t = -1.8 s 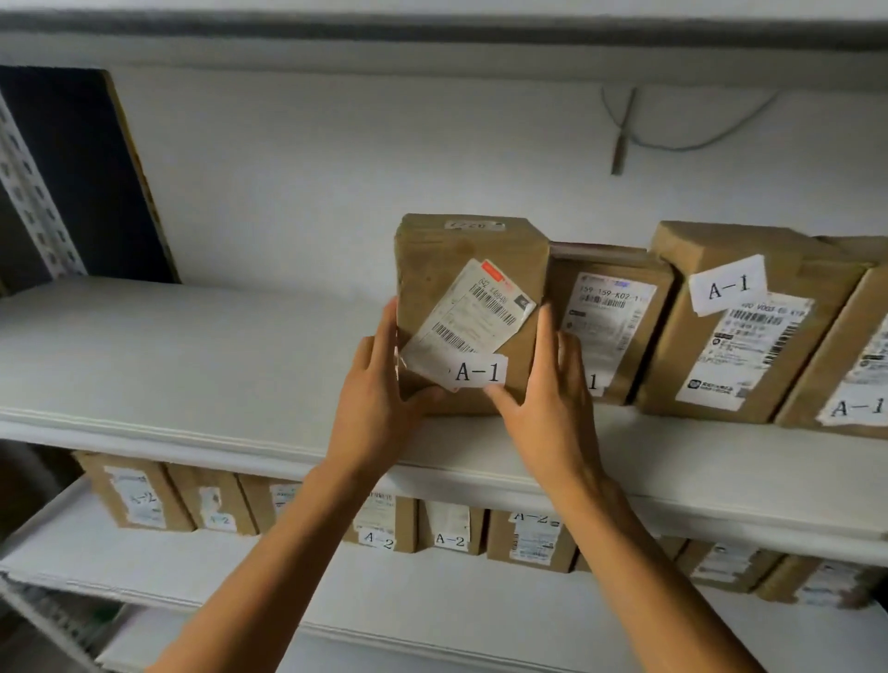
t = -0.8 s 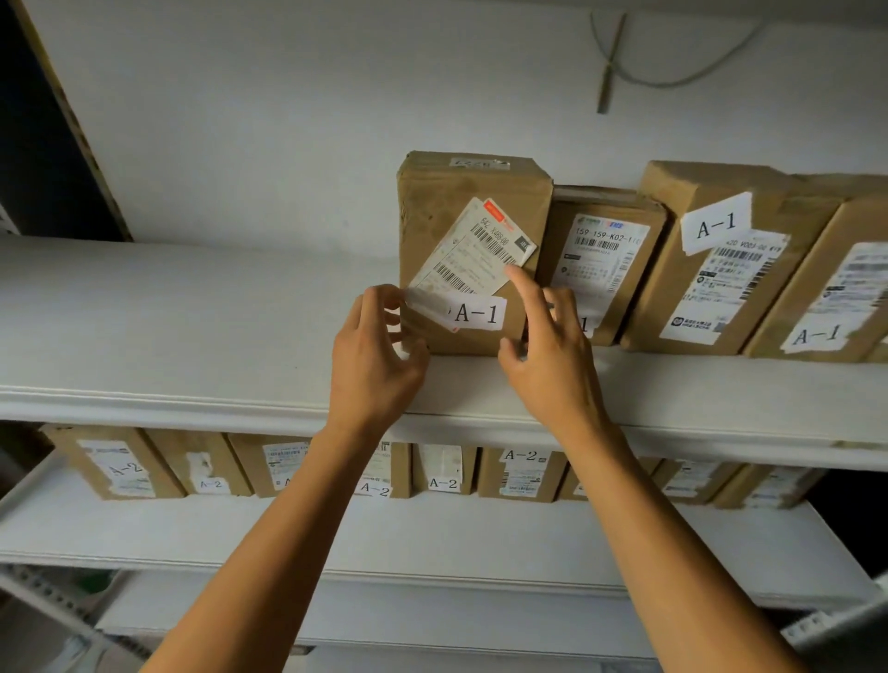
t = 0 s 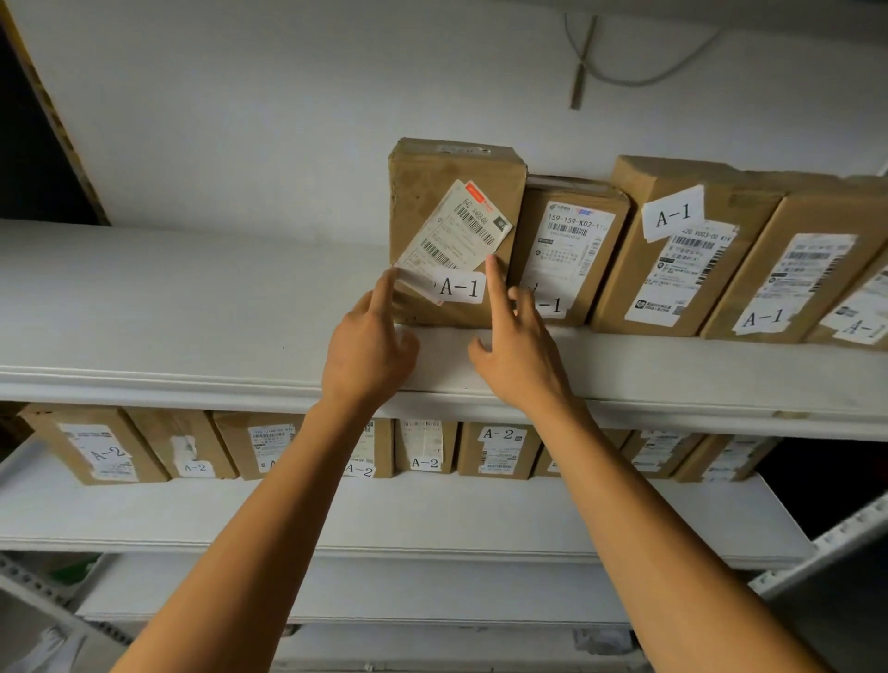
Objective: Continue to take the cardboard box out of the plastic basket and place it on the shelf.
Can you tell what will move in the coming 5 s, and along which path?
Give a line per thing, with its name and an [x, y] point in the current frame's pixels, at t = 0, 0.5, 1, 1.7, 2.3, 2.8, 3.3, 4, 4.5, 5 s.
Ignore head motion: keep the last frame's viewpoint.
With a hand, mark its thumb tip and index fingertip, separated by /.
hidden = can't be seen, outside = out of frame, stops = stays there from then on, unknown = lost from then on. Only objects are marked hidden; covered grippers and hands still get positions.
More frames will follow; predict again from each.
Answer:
left hand: [403, 331]/[395, 264] [444, 417]/[401, 360] outside unknown
right hand: [475, 334]/[494, 253] [474, 455]/[484, 376] outside unknown

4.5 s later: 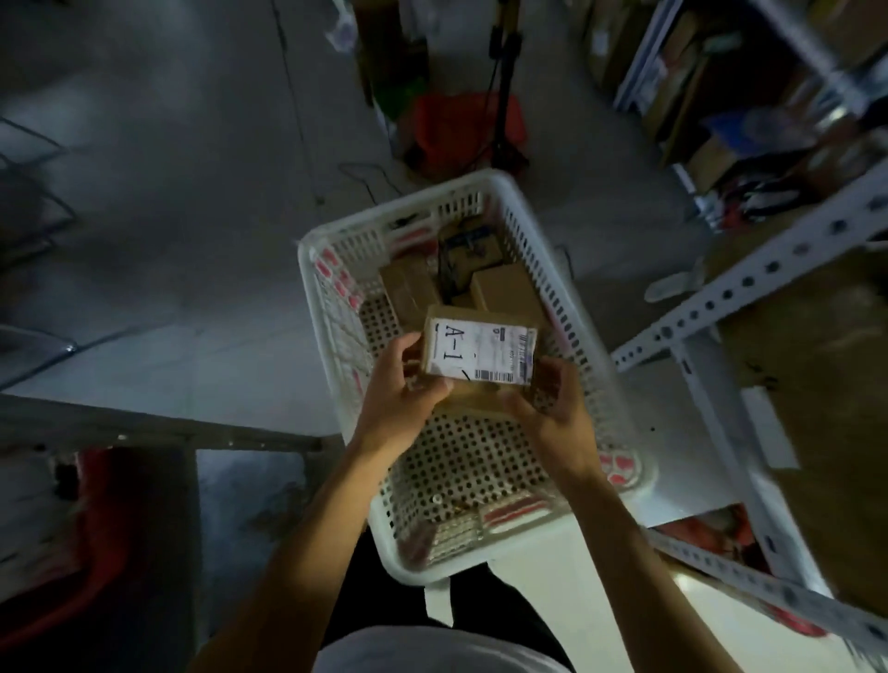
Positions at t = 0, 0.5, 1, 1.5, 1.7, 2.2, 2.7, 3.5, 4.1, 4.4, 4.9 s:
small cardboard box with pen-slashed label: [479, 357] [511, 379] [589, 528] outside hidden hidden hidden hidden hidden hidden hidden
left hand: [458, 377]/[427, 333] [484, 425]/[447, 351] [556, 543]/[565, 451] outside unknown
right hand: [494, 390]/[532, 363] [537, 400]/[606, 343] [581, 596]/[683, 546] outside unknown

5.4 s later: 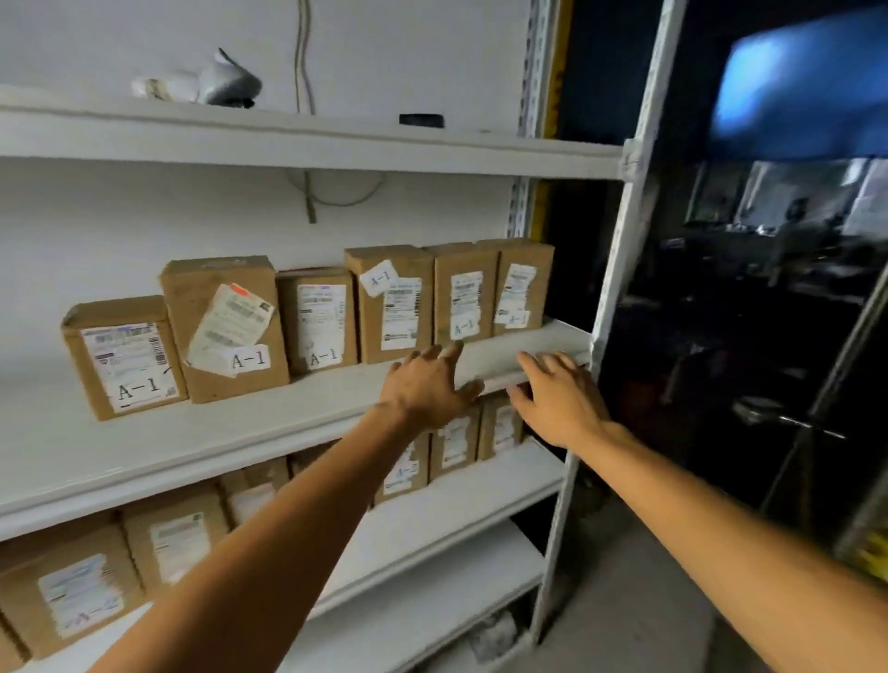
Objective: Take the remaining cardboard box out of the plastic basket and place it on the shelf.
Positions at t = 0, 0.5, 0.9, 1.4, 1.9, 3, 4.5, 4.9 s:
left hand: [483, 381]/[461, 334] outside outside unknown
right hand: [512, 386]/[523, 351] outside unknown

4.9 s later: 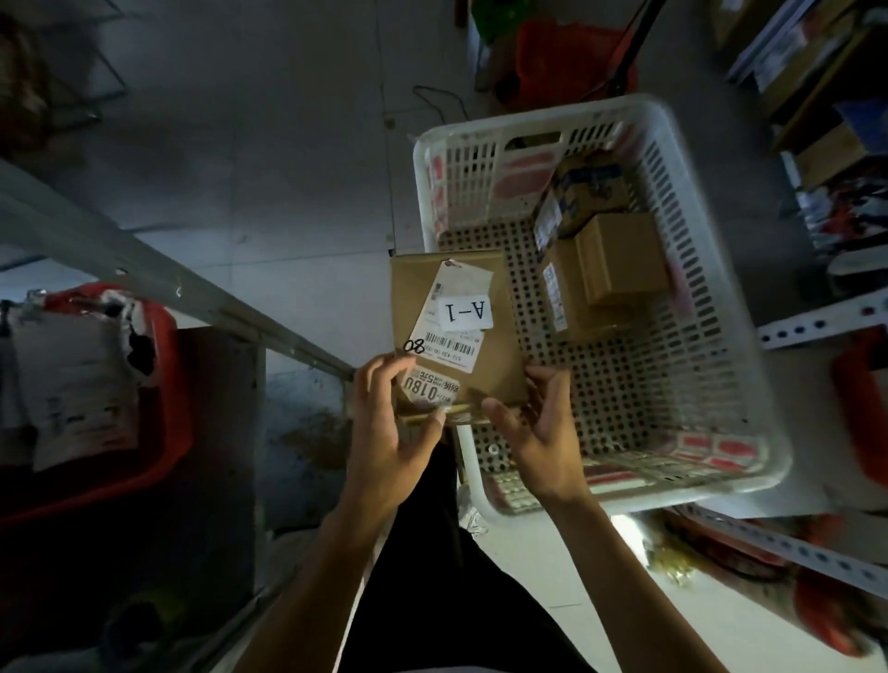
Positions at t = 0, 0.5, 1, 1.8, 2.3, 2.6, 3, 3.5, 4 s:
cardboard box marked 80: [454, 334] [453, 334] [472, 339] [477, 330] [496, 345] [600, 375] [883, 638] outside hidden
left hand: [444, 409]/[412, 358] [451, 321]/[418, 246] [429, 326]/[379, 324] [460, 350]/[415, 313] [471, 413]/[437, 331] [538, 451]/[512, 333] [707, 635]/[744, 484] outside unknown
right hand: [486, 404]/[519, 375] [477, 404]/[513, 349] [495, 391]/[538, 360] [491, 369]/[525, 335] [485, 414]/[534, 349] [560, 451]/[639, 378] [733, 663]/[879, 625] outside unknown

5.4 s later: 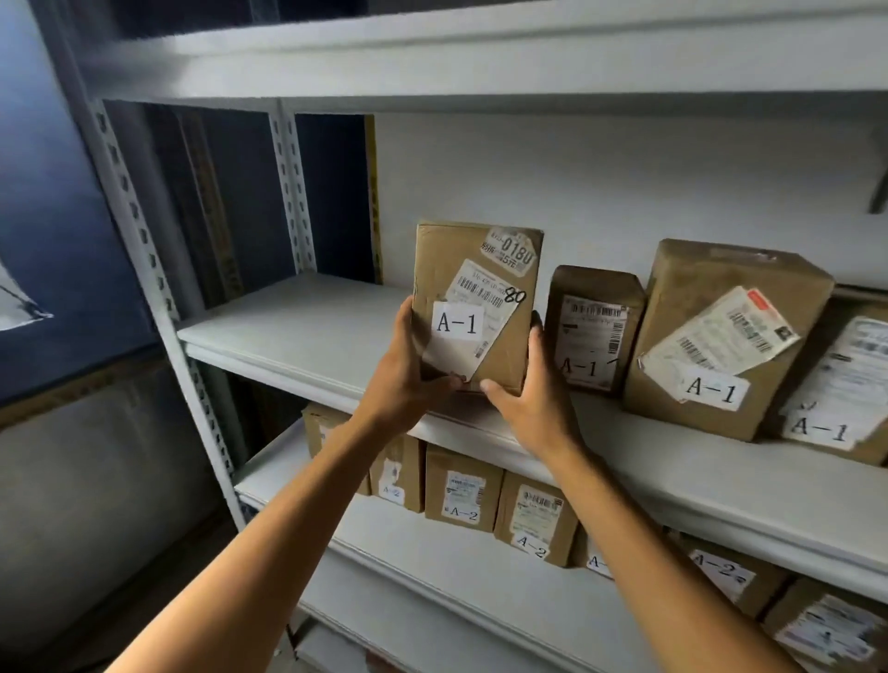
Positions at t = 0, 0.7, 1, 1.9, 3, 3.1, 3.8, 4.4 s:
cardboard box marked 80: [476, 307] [454, 293] [452, 291] [473, 306] hidden hidden hidden hidden
left hand: [459, 377]/[427, 296] [451, 365]/[431, 336] [439, 367]/[438, 332] outside/[803, 598] unknown
right hand: [480, 380]/[533, 320] [510, 382]/[507, 355] [513, 385]/[519, 345] outside unknown

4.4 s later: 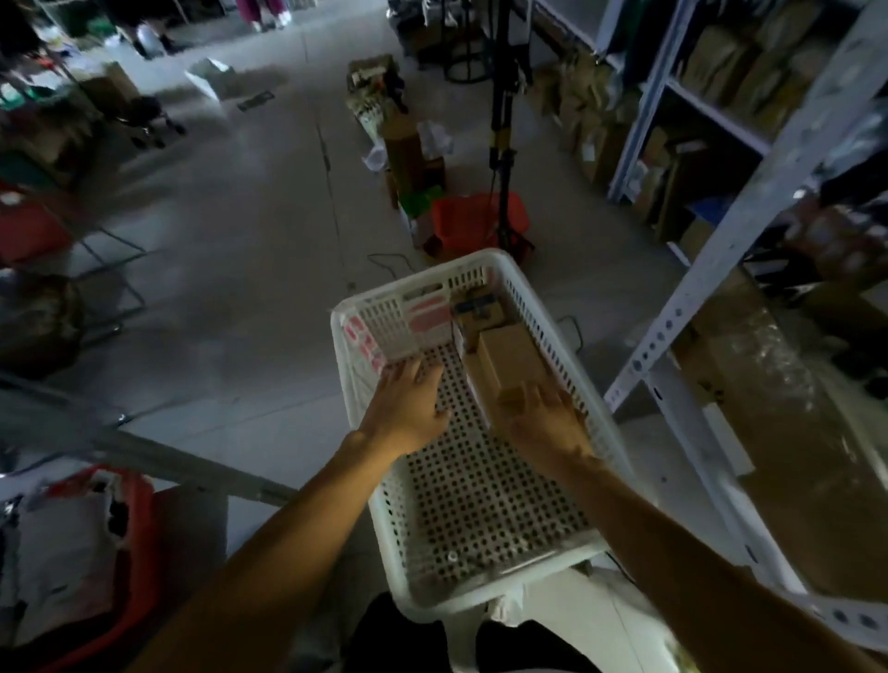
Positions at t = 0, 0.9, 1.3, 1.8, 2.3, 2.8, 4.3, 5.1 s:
small cardboard box with blue-logo label: [512, 361] [521, 354] [500, 386] [500, 411] [467, 451] [496, 581] hidden hidden
left hand: [450, 405]/[436, 358] [503, 361]/[512, 325] [499, 381]/[485, 358] [475, 409]/[464, 396] [440, 470]/[430, 433] [449, 603]/[469, 505] unknown
right hand: [510, 417]/[523, 382] [503, 378]/[545, 372] [503, 401]/[537, 395] [524, 414]/[538, 419] [483, 479]/[519, 439] [494, 614]/[581, 567] unknown

